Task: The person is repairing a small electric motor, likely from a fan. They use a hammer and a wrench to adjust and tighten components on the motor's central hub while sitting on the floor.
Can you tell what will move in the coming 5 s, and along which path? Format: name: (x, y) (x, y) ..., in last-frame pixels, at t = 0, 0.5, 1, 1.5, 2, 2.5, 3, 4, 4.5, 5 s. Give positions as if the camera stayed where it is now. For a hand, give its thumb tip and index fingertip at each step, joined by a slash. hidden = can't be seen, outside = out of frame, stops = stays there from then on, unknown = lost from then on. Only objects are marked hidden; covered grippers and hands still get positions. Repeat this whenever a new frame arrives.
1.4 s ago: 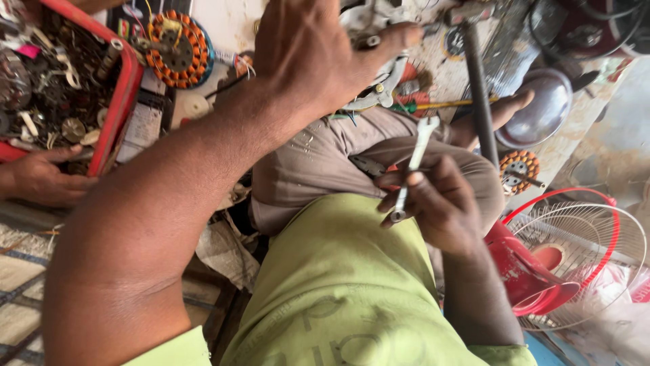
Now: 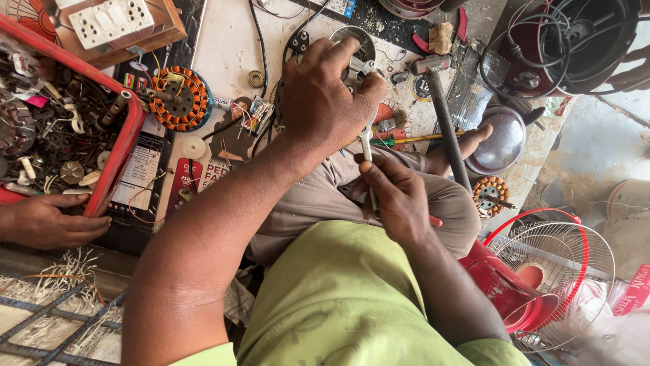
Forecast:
silver wrench: (369, 163) (373, 156) (384, 161) (378, 158) (387, 148) (402, 144) (374, 176) (383, 172) (399, 155) (365, 158)
left hand: (370, 80)/(351, 41) (377, 82)/(353, 54) (376, 71)/(363, 56) (378, 77)/(366, 63) (382, 93)/(379, 75) (389, 86)/(382, 63) (383, 74)/(366, 56) (396, 83)/(365, 55) (403, 90)/(365, 61) (395, 75)/(358, 63)
right hand: (369, 164)/(356, 160) (373, 161)/(372, 153) (393, 166)/(386, 164) (381, 161)/(377, 149) (404, 151)/(395, 146) (419, 150)/(432, 143) (377, 180)/(370, 184) (384, 174)/(377, 175) (406, 159)/(404, 165) (370, 160)/(344, 176)

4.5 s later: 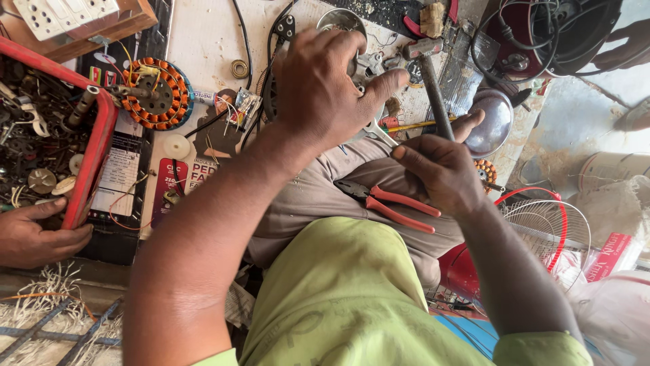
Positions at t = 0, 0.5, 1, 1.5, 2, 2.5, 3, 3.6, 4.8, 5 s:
silver wrench: (394, 145) (359, 150) (414, 158) (404, 132) (390, 147) (439, 157) (434, 131) hidden hidden hidden
yellow-handled screwdriver: hidden hidden hidden hidden hidden hidden hidden hidden (430, 105) (423, 119)
left hand: (399, 79)/(359, 48) (391, 63)/(350, 50) (389, 77)/(365, 56) (397, 100)/(366, 72) (409, 81)/(373, 42) (404, 97)/(372, 55) (397, 102)/(363, 68) (397, 80)/(363, 55) (410, 54)/(380, 40) (410, 55)/(380, 41)
right hand: (401, 149)/(398, 155) (364, 152)/(339, 169) (419, 170)/(409, 152) (413, 134)/(405, 127) (364, 198)/(369, 168) (440, 167)/(430, 161) (443, 138)/(435, 132) (332, 100)/(334, 94) (422, 112)/(451, 88) (418, 131)/(439, 117)

